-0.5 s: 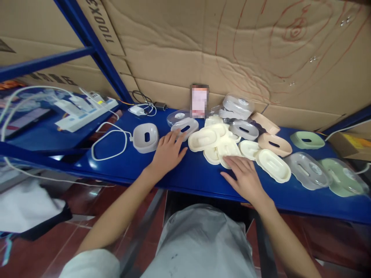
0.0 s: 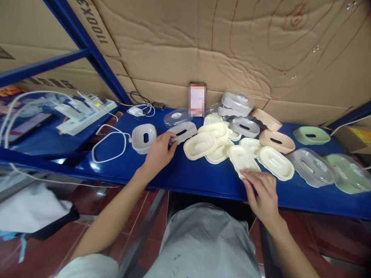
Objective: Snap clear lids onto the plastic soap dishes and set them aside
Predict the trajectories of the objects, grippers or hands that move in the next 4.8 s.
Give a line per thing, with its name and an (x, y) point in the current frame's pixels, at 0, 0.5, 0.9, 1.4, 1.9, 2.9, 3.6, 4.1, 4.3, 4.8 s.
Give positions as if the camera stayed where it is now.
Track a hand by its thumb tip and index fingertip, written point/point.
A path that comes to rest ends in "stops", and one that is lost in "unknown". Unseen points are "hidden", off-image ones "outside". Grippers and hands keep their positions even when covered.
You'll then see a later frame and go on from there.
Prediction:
gray slotted soap dish insert: (183, 132) (214, 166) (216, 175) (214, 175) (212, 176) (214, 175) (212, 177) stops
cream soap dish base: (243, 161) (214, 186) hidden hidden hidden hidden hidden hidden hidden hidden
clear lid with sticker: (176, 117) (176, 117) (176, 117) (176, 117) (180, 120) (215, 171) (212, 174) stops
left hand: (177, 142)/(177, 138) (192, 178)/(197, 176) (204, 192)/(208, 185) (198, 186)/(202, 178) (181, 126)/(178, 116) (202, 186)/(214, 172) (203, 192)/(211, 172) stops
right hand: (245, 183)/(239, 173) (233, 195)/(232, 183) (227, 193)/(224, 179) (226, 193)/(220, 181) (225, 192)/(220, 180) (226, 191)/(229, 171) (227, 192)/(227, 174) (227, 193)/(226, 179) stops

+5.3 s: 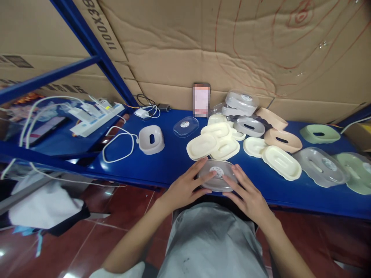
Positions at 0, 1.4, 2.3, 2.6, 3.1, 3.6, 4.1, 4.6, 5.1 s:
gray slotted soap dish insert: (217, 176) (195, 181) (134, 150) stops
clear lid with sticker: (217, 173) (195, 178) (132, 147) stops
gray slotted soap dish insert: (151, 140) (151, 140) (159, 125) (167, 123) (211, 173) (211, 173) (212, 173) (213, 171) (212, 174)
cream soap dish base: (201, 147) (201, 147) (208, 178) (212, 174) hidden hidden hidden hidden hidden
clear lid with sticker: (186, 126) (186, 126) (186, 126) (186, 126) (186, 126) (190, 124) (191, 149) (213, 167) (212, 172)
left hand: (208, 190)/(217, 172) (186, 196)/(191, 179) (164, 140)/(160, 129) (172, 132)/(173, 128) (197, 186)/(203, 181) (193, 146)/(196, 138) (190, 158)/(192, 143) (208, 185)/(215, 163) (208, 192)/(213, 166)
right hand: (228, 192)/(224, 178) (231, 190)/(227, 171) (216, 194)/(205, 190) (224, 191)/(210, 185) (225, 187)/(219, 174) (224, 189)/(219, 179) (225, 187)/(230, 167) (226, 186)/(224, 170) (225, 189)/(221, 175)

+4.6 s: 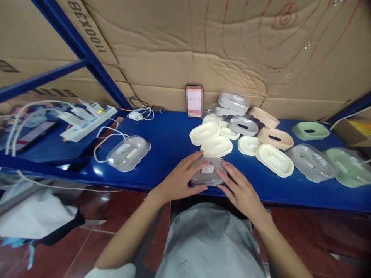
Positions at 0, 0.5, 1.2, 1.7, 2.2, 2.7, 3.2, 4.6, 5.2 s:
gray slotted soap dish insert: (208, 171) (206, 174) (201, 172) (169, 132) stops
clear lid with sticker: (208, 168) (206, 172) (200, 169) (169, 129) (166, 127) stops
gray slotted soap dish insert: (243, 126) (243, 126) (243, 126) (243, 126) (242, 122) (228, 156) (216, 164) (210, 169) (213, 169)
cream soap dish base: (217, 147) (217, 147) (217, 147) (217, 147) (217, 155) (215, 167) hidden hidden hidden
clear lid with sticker: (234, 101) (234, 101) (234, 101) (234, 101) (234, 101) (240, 122) (246, 149) (211, 165) (213, 164)
left hand: (203, 185)/(209, 163) (203, 192)/(208, 166) (195, 184)/(199, 165) (180, 141)/(179, 128) (208, 164)/(211, 162) (206, 175)/(212, 164) (207, 176)/(211, 170) (207, 184)/(210, 159) (209, 184)/(210, 159)
right hand: (221, 186)/(218, 169) (220, 188)/(215, 175) (220, 189)/(216, 173) (246, 141)/(244, 134) (249, 128)/(246, 126) (236, 167)/(230, 162) (242, 162)/(243, 144) (222, 185)/(209, 174) (220, 184)/(208, 174)

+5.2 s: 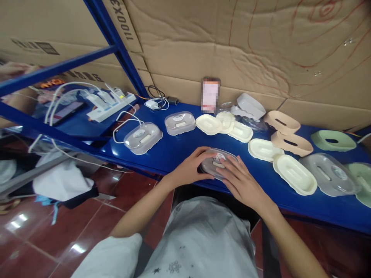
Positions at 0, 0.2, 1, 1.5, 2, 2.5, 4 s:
gray slotted soap dish insert: (219, 164) (217, 163) (171, 140) stops
clear lid with sticker: (220, 160) (217, 159) (169, 136) stops
peach slotted soap dish insert: (292, 144) (292, 144) (292, 144) (287, 140) (216, 156) (217, 161) (210, 164)
cream soap dish base: (209, 124) (209, 124) (212, 145) (217, 162) (210, 171) hidden hidden
left hand: (214, 178)/(218, 154) (211, 177)/(213, 154) (184, 157)/(184, 142) (203, 170)/(207, 169) (205, 174)/(210, 158) (207, 176)/(211, 165) (204, 173)/(204, 155)
right hand: (225, 180)/(214, 168) (224, 181)/(221, 162) (220, 159)/(215, 156) (286, 141)/(286, 140) (218, 172)/(209, 166) (224, 177)/(216, 168) (222, 160)/(215, 151)

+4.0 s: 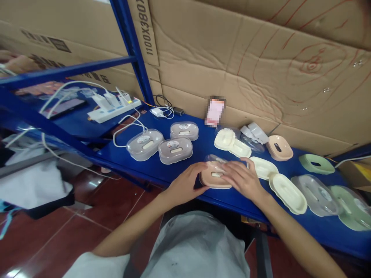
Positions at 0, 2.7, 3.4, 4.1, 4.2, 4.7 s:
gray slotted soap dish insert: (145, 144) (145, 144) (144, 145) (162, 126) stops
clear lid with sticker: (143, 141) (143, 141) (143, 140) (162, 123) stops
gray slotted soap dish insert: (176, 151) (176, 151) (175, 148) (186, 132) stops
clear lid with sticker: (173, 146) (173, 146) (173, 144) (184, 129) stops
peach slotted soap dish insert: (216, 177) (215, 162) (219, 160) (196, 161) (189, 154) (180, 149)
clear lid with sticker: (220, 164) (215, 160) (219, 158) (195, 158) (188, 151) (179, 144)
left hand: (206, 186)/(208, 167) (204, 170)/(207, 156) (172, 156)/(168, 145) (182, 138)/(178, 128) (182, 141)/(182, 131) (204, 166)/(215, 159)
right hand: (226, 174)/(221, 165) (217, 175)/(220, 156) (230, 173)/(217, 161) (203, 171)/(193, 160) (194, 167)/(190, 151) (249, 147)/(249, 135)

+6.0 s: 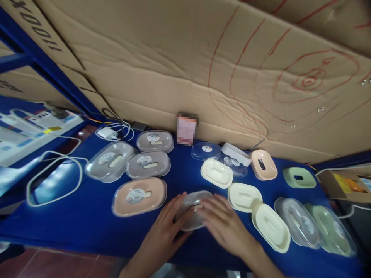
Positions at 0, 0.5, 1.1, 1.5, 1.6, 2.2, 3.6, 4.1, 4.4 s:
peach slotted soap dish insert: (140, 197) (140, 197) (140, 197) (140, 197) (141, 195) (90, 203) stops
clear lid with sticker: (136, 195) (136, 195) (136, 195) (136, 195) (136, 194) (83, 202) stops
gray slotted soap dish insert: (195, 210) (197, 206) (196, 206) (197, 208) (196, 206) (152, 195) stops
clear lid with sticker: (206, 151) (206, 151) (197, 208) (198, 210) (198, 208) (151, 194) stops
cream soap dish base: (217, 173) (217, 173) (217, 173) (217, 173) (217, 173) (216, 171) (204, 189) (205, 179) (214, 193)
cream soap dish base: (245, 198) (245, 198) (245, 198) (245, 198) (245, 198) (245, 198) (244, 195) (227, 204) (227, 204)
cream soap dish base: (271, 227) (271, 227) (271, 227) (271, 227) (271, 227) (271, 227) (254, 184) (252, 192) (248, 195)
left hand: (184, 224)/(195, 208) (182, 222)/(188, 194) (182, 222)/(181, 189) (177, 223)/(180, 203) (157, 216)/(161, 201) unknown
right hand: (205, 218)/(196, 212) (207, 158)/(207, 145) (202, 222)/(196, 204) (202, 223)/(197, 206) (203, 221)/(200, 204) (208, 195)/(210, 178) (244, 213)/(238, 202) (245, 201)/(237, 187) (240, 168)/(240, 160)

